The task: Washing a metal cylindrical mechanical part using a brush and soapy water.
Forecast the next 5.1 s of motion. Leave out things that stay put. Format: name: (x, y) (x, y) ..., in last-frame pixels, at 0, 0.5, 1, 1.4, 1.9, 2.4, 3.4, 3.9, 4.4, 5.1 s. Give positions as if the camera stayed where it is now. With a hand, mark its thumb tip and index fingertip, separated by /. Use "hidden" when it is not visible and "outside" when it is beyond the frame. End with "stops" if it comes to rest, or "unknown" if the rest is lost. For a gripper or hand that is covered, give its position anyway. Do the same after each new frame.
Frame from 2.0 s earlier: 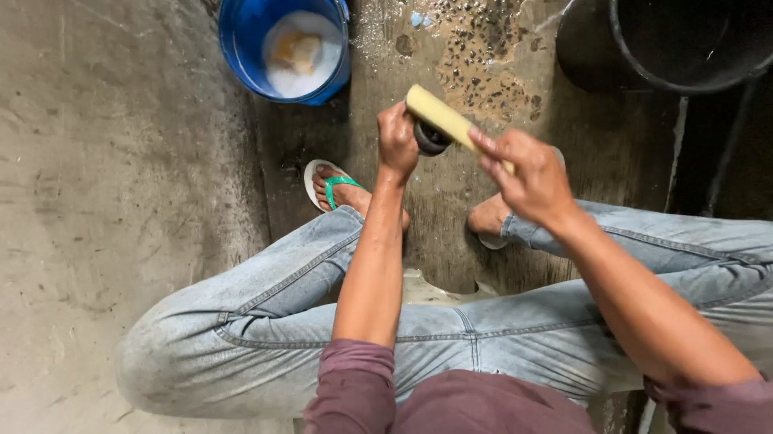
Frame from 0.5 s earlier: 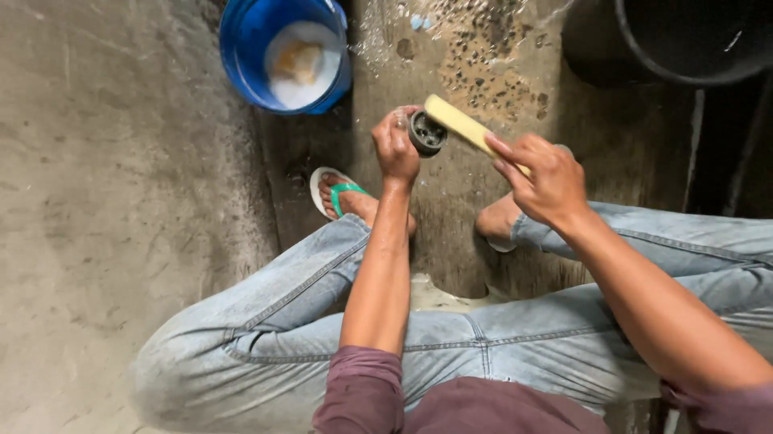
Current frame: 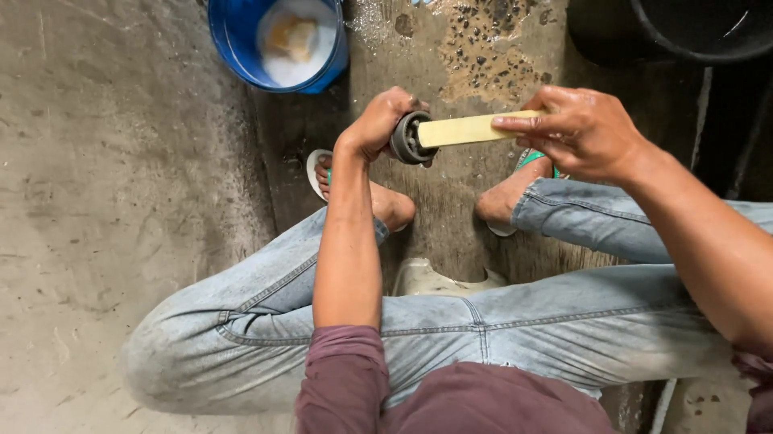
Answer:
metal cylindrical part: (412, 137) (412, 123) (421, 111) (420, 104) (418, 101) (424, 115) (426, 111) (429, 113) (439, 106) (430, 105)
wooden-handled wire brush: (490, 127) (486, 136) (486, 134) (481, 141) (487, 133) (486, 129) (474, 127) (462, 112) (478, 99) (471, 109)
left hand: (417, 116)/(407, 128) (414, 89)/(409, 113) (401, 82)/(420, 89) (401, 100)/(416, 82) (394, 96)/(413, 80) (405, 91)/(428, 93) (407, 79)/(427, 89) (401, 98)/(421, 96) (412, 88)/(435, 94) (404, 83)/(429, 88)
right hand: (521, 140)/(496, 124) (515, 159)/(495, 144) (507, 163)/(494, 141) (498, 157)/(488, 131) (504, 163)/(493, 138) (506, 158)/(494, 134) (494, 152)/(483, 129) (479, 138)/(469, 115) (495, 126)/(484, 103) (490, 141)/(480, 122)

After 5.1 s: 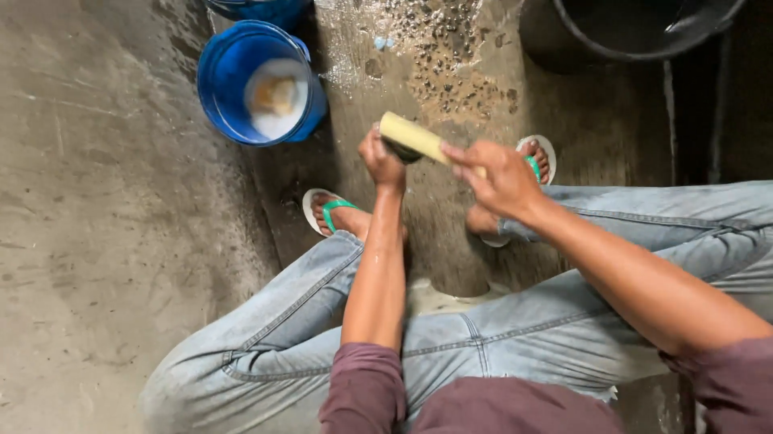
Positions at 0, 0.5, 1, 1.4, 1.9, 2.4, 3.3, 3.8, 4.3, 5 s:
metal cylindrical part: (402, 147) (410, 156) (409, 160) (413, 147) (449, 90) (485, 72) (489, 69) (516, 63) (492, 101) (490, 67)
wooden-handled wire brush: (436, 147) (434, 162) (426, 151) (454, 143) (502, 129) stops
left hand: (376, 131)/(399, 132) (385, 137)/(401, 142) (387, 137)/(401, 139) (406, 129)/(409, 154) (432, 69)/(458, 80) (469, 28)/(490, 50) (481, 37)/(507, 53) (489, 22)/(531, 32) (505, 64)/(491, 105) (467, 40)/(495, 50)
right hand: (457, 172)/(445, 157) (459, 180)/(448, 164) (453, 166)/(444, 149) (478, 164)/(465, 152) (543, 54)/(532, 57) outside/(563, 23) (588, 2)/(559, 23) unknown

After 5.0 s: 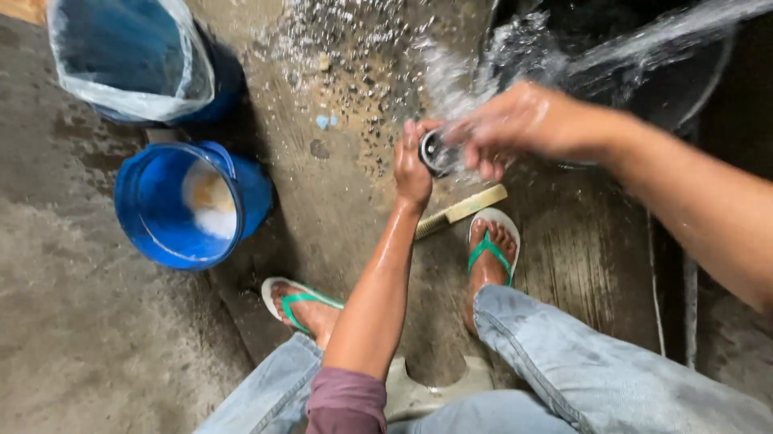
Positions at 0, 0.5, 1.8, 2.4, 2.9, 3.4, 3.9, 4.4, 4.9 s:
metal cylindrical part: (437, 151) (442, 180) (432, 209) (427, 216) (433, 203) (440, 219) (429, 200) (434, 192) (439, 203)
left hand: (407, 126)/(441, 128) (439, 143)/(458, 160) (425, 177)/(443, 182) (439, 189)/(453, 200) (414, 181)/(447, 178) (436, 190)/(467, 200) (412, 182)/(443, 189) (413, 177)/(438, 175) (423, 175)/(447, 182)
right hand: (473, 142)/(448, 143) (478, 190)/(461, 190) (485, 213)/(439, 228) (493, 206)/(437, 213) (470, 224)/(425, 214) (488, 217)/(452, 213) (494, 217)/(434, 201) (469, 213)/(435, 180) (476, 195)/(437, 200)

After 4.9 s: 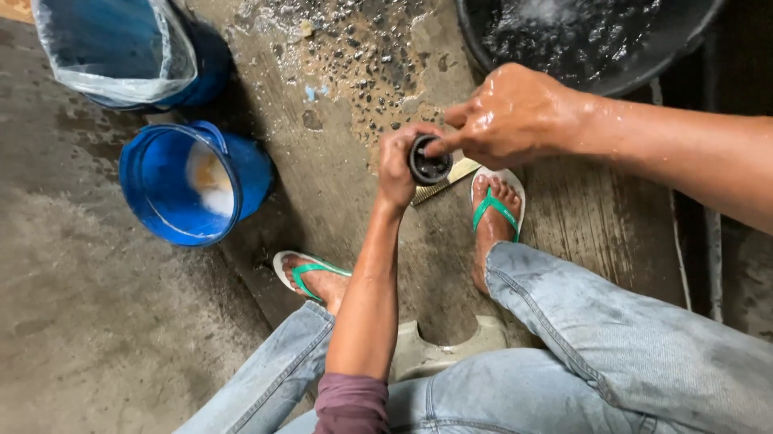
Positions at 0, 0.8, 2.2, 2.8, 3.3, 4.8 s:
metal cylindrical part: (429, 159) (428, 118) hidden (358, 201) (329, 200) (384, 204)
yellow sponge: (208, 172) (208, 172) (208, 172) (213, 173) hidden (387, 238)
left hand: (408, 131)/(436, 137) (388, 80)/(431, 87) (424, 150)/(406, 151) (335, 193)/(355, 197) (305, 188)/(327, 189) (370, 194)/(379, 194)
right hand: (465, 146)/(425, 156) (509, 1)/(484, 27) (438, 69)/(438, 78) (226, 182)/(218, 174) (257, 188)/(266, 182) (403, 238)/(397, 234)

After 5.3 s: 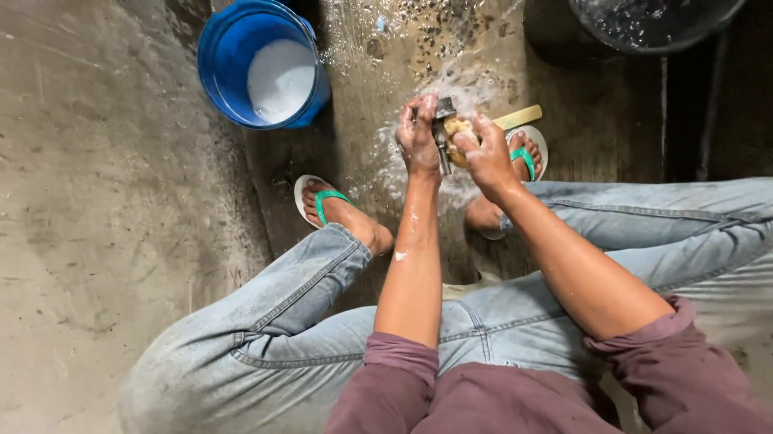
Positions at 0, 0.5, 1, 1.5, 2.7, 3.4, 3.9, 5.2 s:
metal cylindrical part: (443, 123) (396, 125) (403, 131) (417, 122) (421, 148) (431, 148) (465, 156) (458, 171)
yellow sponge: (459, 139) (439, 158) (437, 157) (462, 95) (432, 137) (437, 139) (486, 129) (474, 154)
left hand: (428, 99)/(430, 96) (375, 112)/(384, 100) (375, 113)/(400, 103) (384, 114)/(412, 98) (399, 110)/(423, 113) (422, 123)/(444, 119) (458, 131)/(466, 150) (453, 137)/(469, 144)
right hand: (455, 134)/(457, 117) (441, 156)/(441, 154) (441, 166)/(449, 150) (442, 104)/(454, 95) (434, 153)/(431, 133) (459, 158)/(463, 152) (522, 139)/(508, 139) (486, 165)/(481, 165)

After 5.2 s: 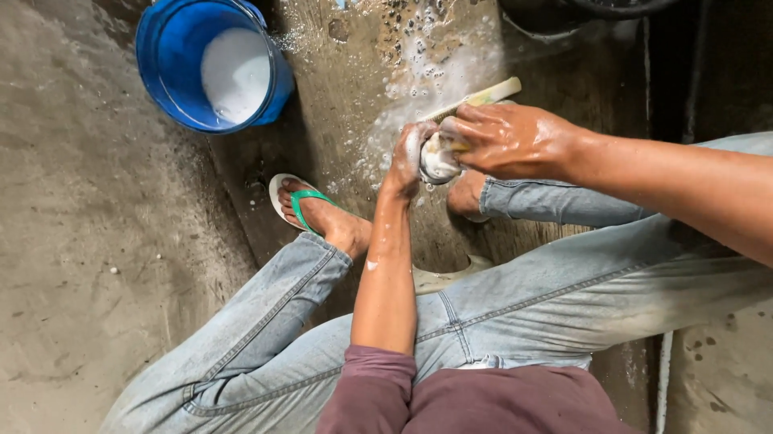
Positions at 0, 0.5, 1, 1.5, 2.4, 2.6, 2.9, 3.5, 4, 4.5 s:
metal cylindrical part: (436, 162) (440, 142) (425, 140) (435, 153) (432, 161) (432, 145) (442, 139) (438, 163) (433, 145) (443, 154)
yellow sponge: (448, 146) (447, 133) (441, 141) (447, 142) (445, 165) (445, 141) (454, 137) (448, 166) (474, 95) (468, 136)
left hand: (427, 125)/(445, 131) (425, 129)/(428, 123) (399, 134)/(414, 121) (417, 135)/(431, 132) (436, 131)/(449, 149) (420, 123)/(434, 134) (421, 128)/(437, 133) (433, 125)/(442, 148) (417, 108)/(433, 124) (441, 108)/(468, 115)
right hand: (464, 155)/(458, 154) (472, 161)/(473, 160) (453, 150)/(447, 145) (466, 164)/(465, 165) (467, 160)/(463, 167) (478, 156)/(465, 153) (485, 125)/(470, 128) (466, 171)/(469, 165) (478, 114)/(478, 112) (472, 149)/(449, 135)

